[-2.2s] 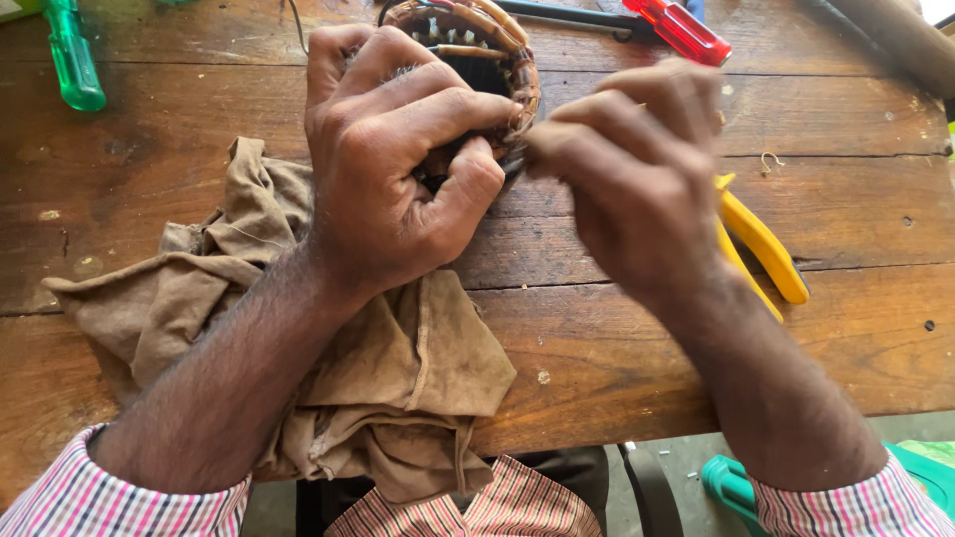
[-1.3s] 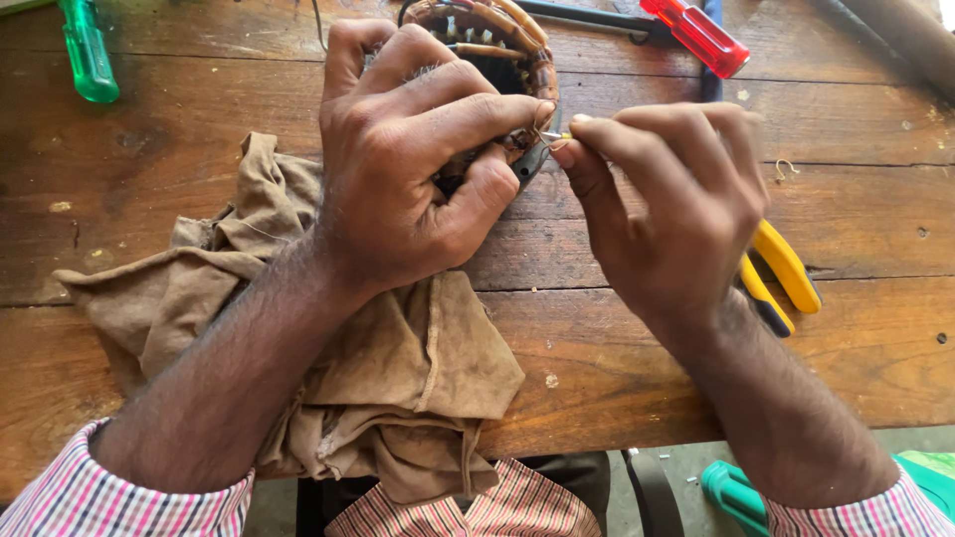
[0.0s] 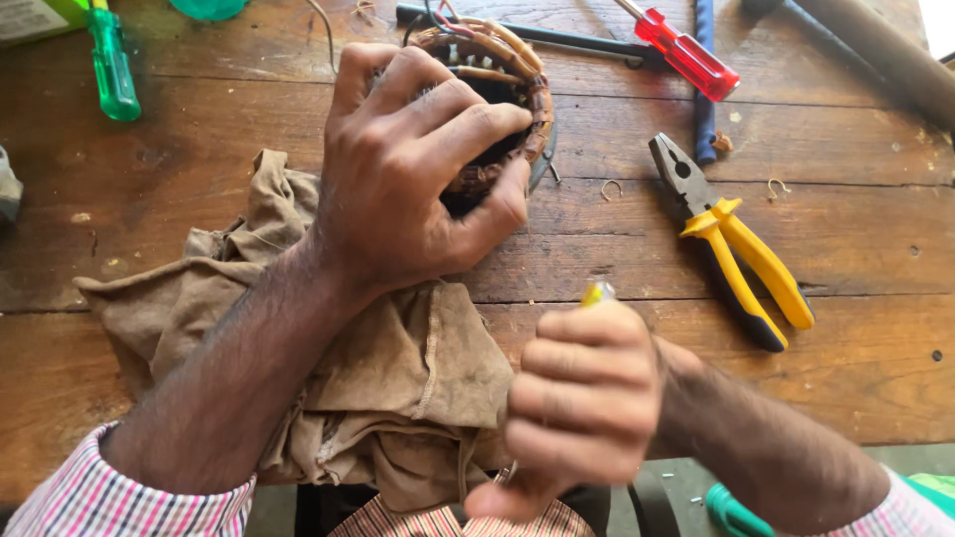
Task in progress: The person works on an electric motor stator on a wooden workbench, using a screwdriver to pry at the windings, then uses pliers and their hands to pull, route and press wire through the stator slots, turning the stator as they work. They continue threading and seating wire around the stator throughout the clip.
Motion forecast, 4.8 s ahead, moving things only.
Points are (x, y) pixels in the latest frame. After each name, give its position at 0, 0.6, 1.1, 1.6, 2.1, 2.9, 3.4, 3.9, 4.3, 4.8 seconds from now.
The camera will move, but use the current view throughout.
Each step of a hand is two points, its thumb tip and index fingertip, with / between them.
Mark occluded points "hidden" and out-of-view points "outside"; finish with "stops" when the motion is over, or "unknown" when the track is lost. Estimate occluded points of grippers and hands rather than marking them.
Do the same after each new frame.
copper-wound motor stator: (470, 116) (470, 120) (475, 114) (487, 118) (477, 117) (471, 110) (465, 112) (469, 106) (454, 99) (475, 101)
small yellow screwdriver: (597, 298) (603, 234) (607, 186) (604, 189) (601, 192) (579, 250) (582, 250) (585, 256) (597, 258) (552, 182)
thin strand of wire: hidden (559, 198) hidden hidden hidden (543, 195) (544, 193) (542, 185) (541, 178) (539, 170)
left hand: (512, 167)/(515, 123) (533, 165)/(511, 156) (529, 175)/(505, 99) (520, 171)/(530, 90) (530, 173)/(535, 134) (533, 173)/(537, 142) (532, 172)/(536, 141) (537, 172)/(533, 145) (535, 166)/(537, 140) (539, 166)/(542, 130)
right hand: (487, 496)/(552, 408) (611, 141)/(625, 149) (549, 174)/(567, 149) (544, 184)/(565, 156) (546, 176)/(562, 158) (708, 107)/(555, 182) (740, 107)/(560, 175) (752, 123)/(555, 169) (759, 120)/(569, 168) (557, 211)/(551, 167)

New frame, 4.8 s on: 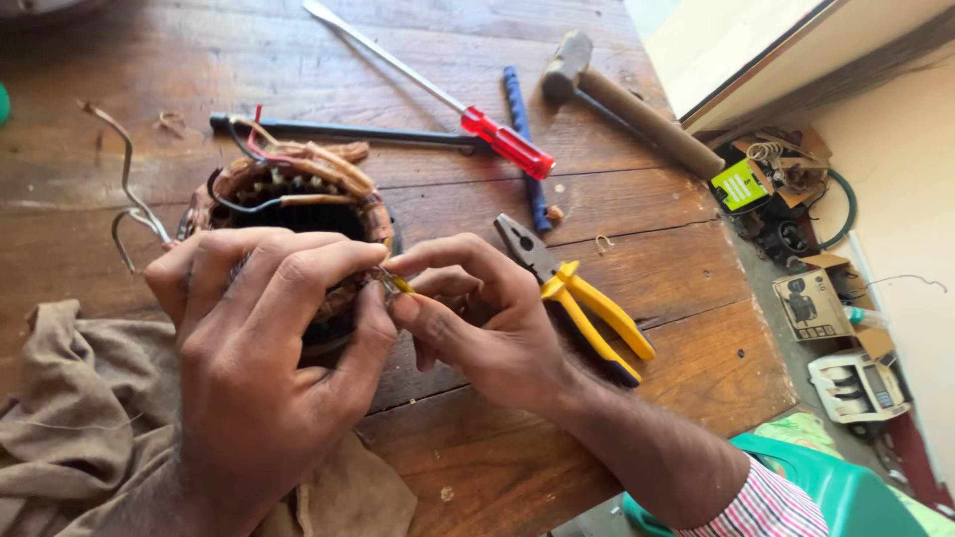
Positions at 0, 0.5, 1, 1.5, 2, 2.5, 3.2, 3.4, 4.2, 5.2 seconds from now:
copper-wound motor stator: (291, 239) (293, 243) (286, 238) (277, 254) (277, 254) (292, 231) (299, 230) (300, 233) (302, 234) (291, 235)
small yellow screwdriver: (400, 283) (478, 264) (488, 280) (523, 295) (517, 282) (478, 284) (463, 311) (492, 281) (434, 282) (400, 266)
thin strand of wire: (382, 280) (404, 254) (425, 230) (422, 285) (418, 360) (510, 251) (483, 231) (480, 267) (345, 251) (324, 254)
left hand: (378, 283)/(372, 254) (376, 290)/(372, 241) (383, 287)/(383, 246) (401, 365)/(392, 353) (449, 417)/(448, 397) (408, 285)/(349, 168) (393, 299)/(371, 177) (419, 283)/(379, 206) (341, 241)/(324, 245) (348, 249)/(336, 245)
right hand: (410, 313)/(398, 267) (476, 236)/(468, 188) (485, 241)/(479, 198) (466, 256)/(466, 224) (469, 284)/(445, 277) (510, 238)/(472, 259) (504, 218)/(464, 253) (491, 260)/(436, 251) (402, 283)/(414, 277) (383, 283)/(418, 294)

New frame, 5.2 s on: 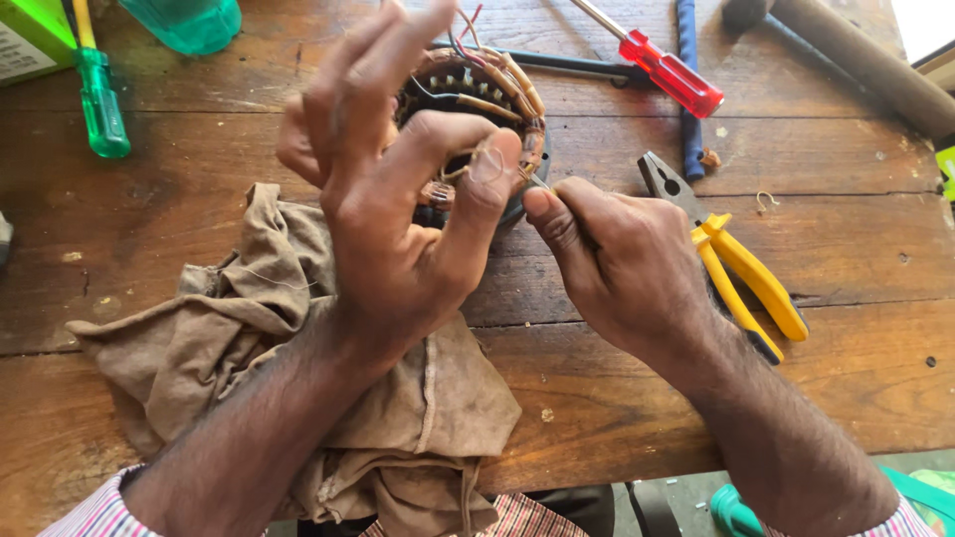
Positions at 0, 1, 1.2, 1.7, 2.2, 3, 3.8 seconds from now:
small yellow screwdriver: (546, 189) (600, 219) (538, 171) (592, 228) (599, 200) (549, 518) (616, 206)
thin strand of wire: (486, 158) (509, 189) (522, 184) (493, 210) hidden hidden (543, 201)
left hand: (510, 155)/(497, 152) (502, 217)/(512, 133) (512, 214)/(510, 133) (525, 204)/(506, 151) (510, 207)/(504, 161) (501, 182)/(504, 148) (537, 208)/(507, 161)
right hand: (529, 202)/(557, 222) (532, 189)/(548, 197) (547, 187)/(542, 230) (572, 185)/(546, 208) (551, 202)/(566, 190) (599, 512)/(593, 497) (554, 190)/(559, 180)

